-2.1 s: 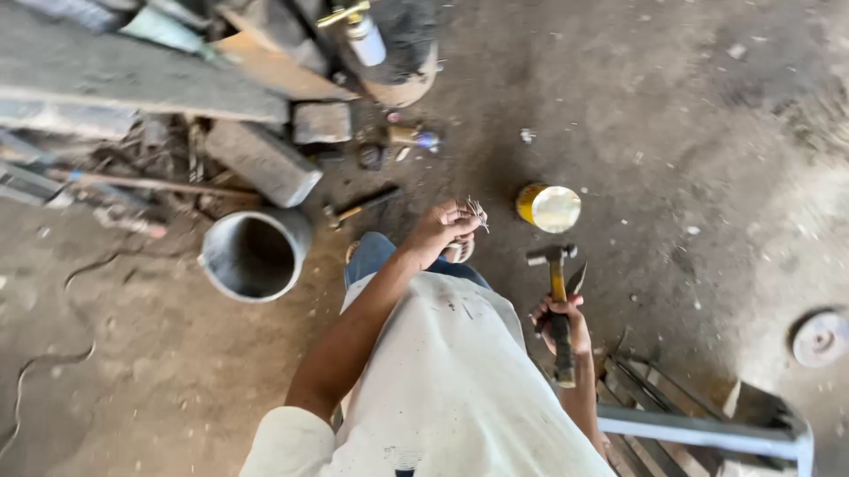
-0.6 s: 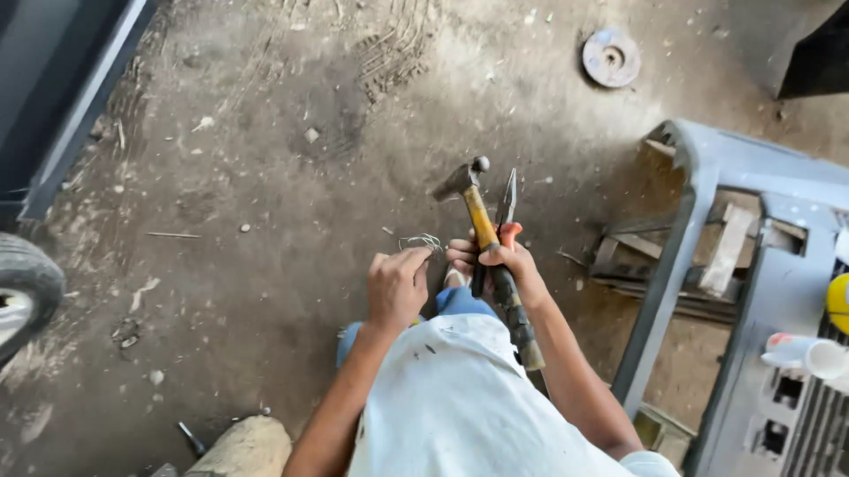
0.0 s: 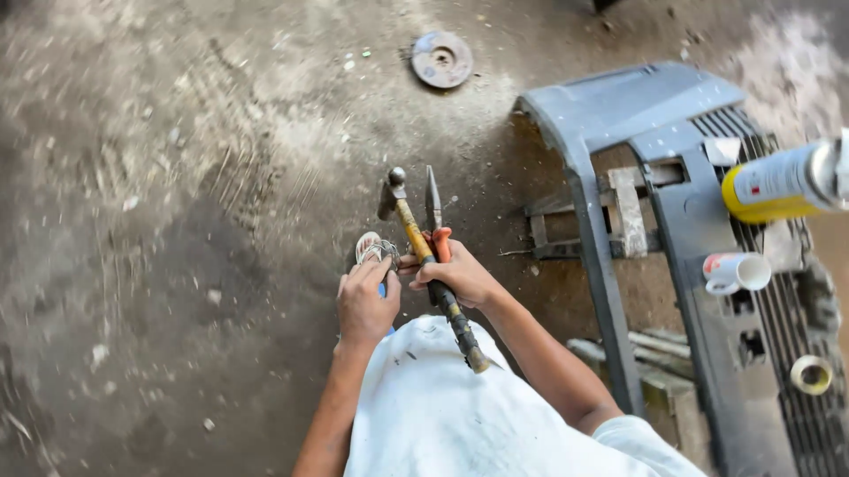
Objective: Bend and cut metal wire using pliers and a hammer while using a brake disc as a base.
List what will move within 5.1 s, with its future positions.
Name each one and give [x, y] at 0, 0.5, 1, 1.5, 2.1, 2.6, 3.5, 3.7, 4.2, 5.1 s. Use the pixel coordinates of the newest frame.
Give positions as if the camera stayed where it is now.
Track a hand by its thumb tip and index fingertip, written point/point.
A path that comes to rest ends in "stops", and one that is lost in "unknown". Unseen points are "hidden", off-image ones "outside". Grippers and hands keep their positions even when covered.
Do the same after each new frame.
yellow-handled ball-peen hammer: [427, 262] [508, 150] [556, 142] [516, 141] [445, 164] [442, 189] [466, 158] [468, 161] [436, 167] [458, 227]
orange-handled long-nose pliers: [438, 228] [537, 129] [597, 145] [552, 157] [480, 185] [475, 219] [486, 199] [487, 204] [464, 204] [482, 269]
thin bent metal wire: [381, 252] [482, 124] [547, 120] [532, 96] [472, 129] [472, 143] [560, 127] [562, 121] [495, 136] [487, 190]
left hand: [394, 274]/[390, 258] [471, 145]/[473, 145] [520, 139]/[521, 127] [510, 105]/[525, 75] [449, 114]/[462, 105] [453, 146]/[459, 115] [599, 131]/[580, 131] [603, 122]/[588, 124] [505, 117]/[519, 88] [512, 188]/[523, 203]
right hand: [420, 275]/[408, 246] [500, 144]/[502, 127] [551, 132]/[564, 126] [519, 124]/[536, 132] [446, 152]/[482, 159] [440, 177]/[478, 180] [467, 137]/[504, 161] [469, 141]/[506, 165] [445, 156]/[483, 163] [452, 203]/[493, 223]

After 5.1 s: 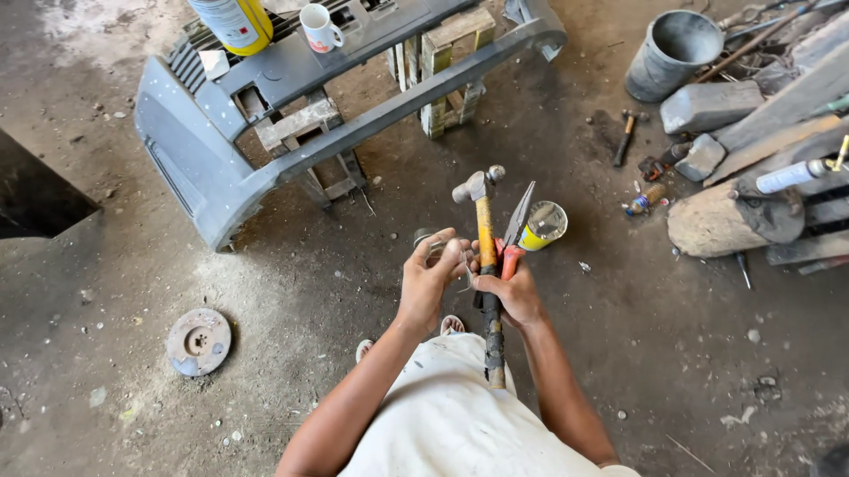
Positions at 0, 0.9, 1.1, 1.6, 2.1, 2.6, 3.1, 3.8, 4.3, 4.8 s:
yellow-handled ball-peen hammer: [488, 270] [543, 278] [542, 273] [521, 280] [531, 275] [552, 250] [475, 283] [329, 305] [290, 306] [290, 306]
orange-handled long-nose pliers: [512, 244] [589, 222] [588, 217] [584, 204] [588, 184] [558, 146] [415, 236] [279, 306] [319, 301] [244, 317]
thin bent metal wire: [455, 260] [534, 269] [545, 259] [539, 236] [532, 209] [524, 171] [410, 263] [318, 469] [338, 435] [347, 424]
left hand: [454, 245]/[453, 231] [530, 278]/[542, 259] [545, 256]/[549, 258] [536, 230]/[530, 233] [548, 202]/[518, 202] [536, 163]/[533, 177] [437, 271]/[427, 287] [307, 461]/outside [329, 433]/[343, 445] [339, 415]/[349, 436]
right hand: [474, 281]/[474, 246] [559, 256]/[547, 237] [559, 253]/[548, 236] [556, 237]/[544, 226] [552, 212]/[554, 201] [543, 186]/[536, 188] [440, 266]/[438, 263] [295, 310]/[299, 302] [345, 309]/[353, 302] [317, 298]/[312, 285]

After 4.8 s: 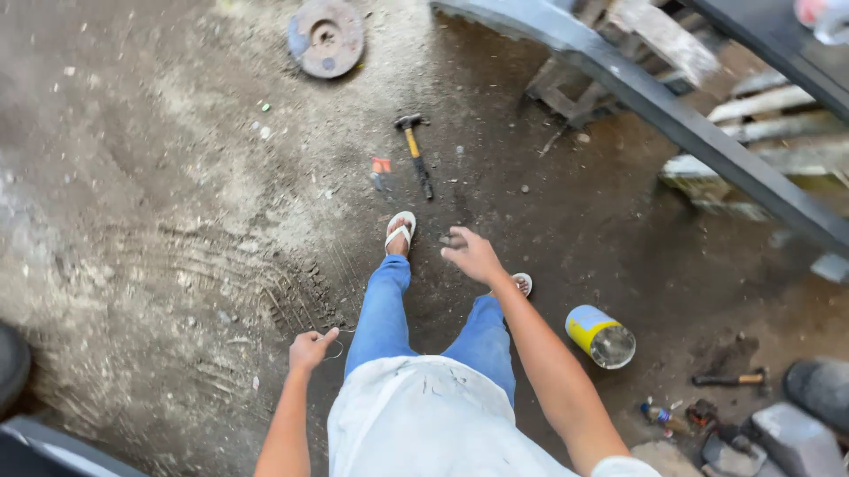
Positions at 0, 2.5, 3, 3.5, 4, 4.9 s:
thin bent metal wire: [334, 343] hidden hidden hidden hidden [721, 381]
weathered gray wooden block: [796, 440] [737, 463] [780, 435] [701, 401] [689, 386] [703, 402]
left hand: [337, 332]/[325, 349] [752, 263]/[746, 254] outside [828, 453]/[812, 428] [784, 409]/[762, 382] [748, 401]/[715, 391]
right hand: [443, 255]/[454, 230] outside outside outside/[747, 472] [783, 462]/[740, 429] [848, 462]/[792, 431]

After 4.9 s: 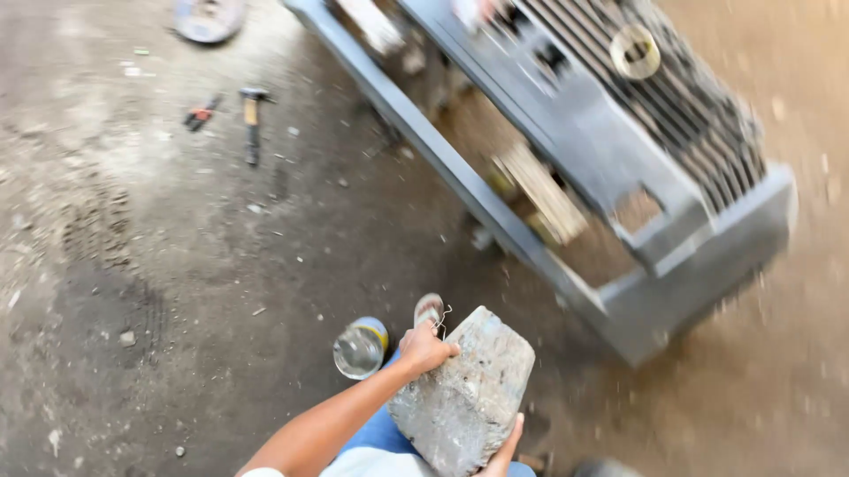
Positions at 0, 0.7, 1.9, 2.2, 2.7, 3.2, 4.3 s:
thin bent metal wire: [439, 319] [208, 208] outside hidden hidden hidden [226, 2]
weathered gray wooden block: [464, 391] [221, 174] outside outside outside stops
rusty round brake disc: [208, 13] [208, 13] [208, 13] [208, 13] [208, 13] [208, 13] outside
left hand: [457, 345]/[435, 333] [223, 206]/[214, 216] outside outside outside [245, 40]/[245, 45] [228, 0]/[230, 9]
right hand: [523, 420]/[492, 389] [283, 161]/[265, 193] outside outside outside [300, 24]/[309, 33] outside

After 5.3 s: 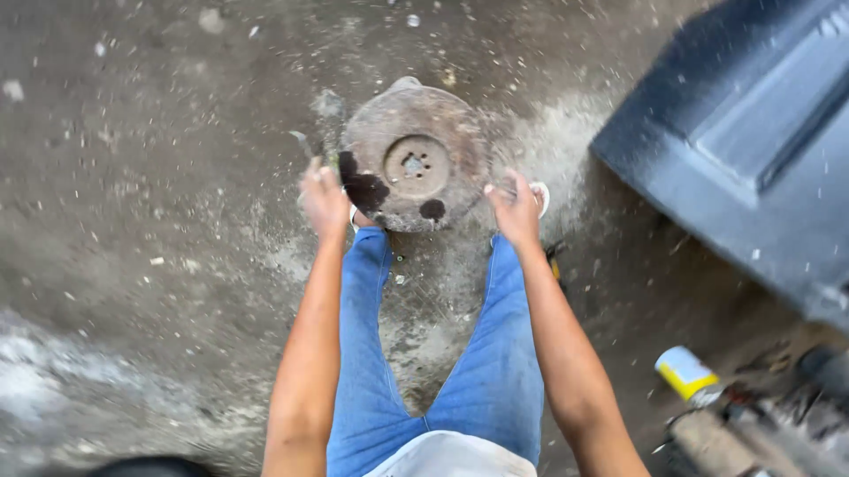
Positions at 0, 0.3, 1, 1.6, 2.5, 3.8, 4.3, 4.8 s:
yellow-handled ball-peen hammer: hidden [567, 253] [567, 253] [540, 325] [570, 383] [639, 402] [638, 388] [660, 392]
thin bent metal wire: [305, 146] hidden hidden [556, 286] hidden outside outside outside
rusty round brake disc: [415, 159] [545, 278] stops
left hand: [325, 170]/[316, 159] [384, 220]/[380, 226] [492, 266]/[483, 268] [549, 282]/[548, 285] [601, 458]/[609, 440] outside outside outside
right hand: [487, 192]/[507, 172] [531, 320]/[542, 319] [571, 254]/[599, 245] [568, 309]/[568, 313] [629, 439]/[624, 426] outside outside outside

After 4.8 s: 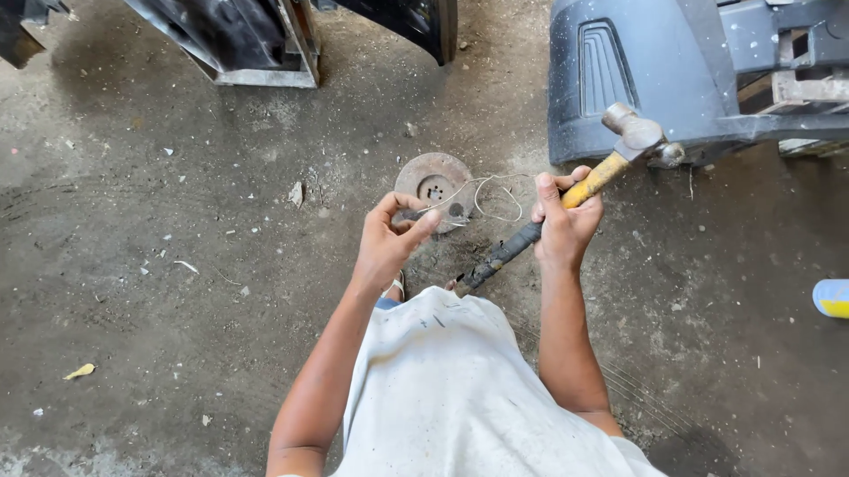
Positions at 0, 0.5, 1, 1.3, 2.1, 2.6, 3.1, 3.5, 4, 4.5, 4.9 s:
yellow-handled ball-peen hammer: [560, 208] [546, 217] [537, 222] [519, 224] [552, 210] [519, 208] [476, 243] [491, 219] [568, 194] [499, 246] [511, 258]
thin bent metal wire: [480, 199] [463, 208] [455, 204] [454, 192] [471, 220] [465, 227] [446, 200] [427, 175] [456, 198] [454, 236] [440, 212]
left hand: [434, 216]/[424, 214] [442, 205]/[391, 163] [397, 191]/[415, 186] [396, 170]/[406, 205] [432, 275]/[434, 206] [446, 207]/[433, 221] [407, 174]/[410, 176] [419, 200]/[416, 179] [390, 208]/[401, 215] [457, 245]/[452, 222] [431, 220]/[433, 218]
right hand: [546, 179]/[573, 174] [509, 202]/[533, 203] [508, 203]/[531, 203] [498, 206]/[518, 206] [519, 201]/[541, 196] [480, 217]/[500, 213] [455, 251]/[459, 234] [470, 212]/[483, 206] [529, 201]/[553, 189] [482, 253]/[482, 244] [477, 255]/[499, 243]

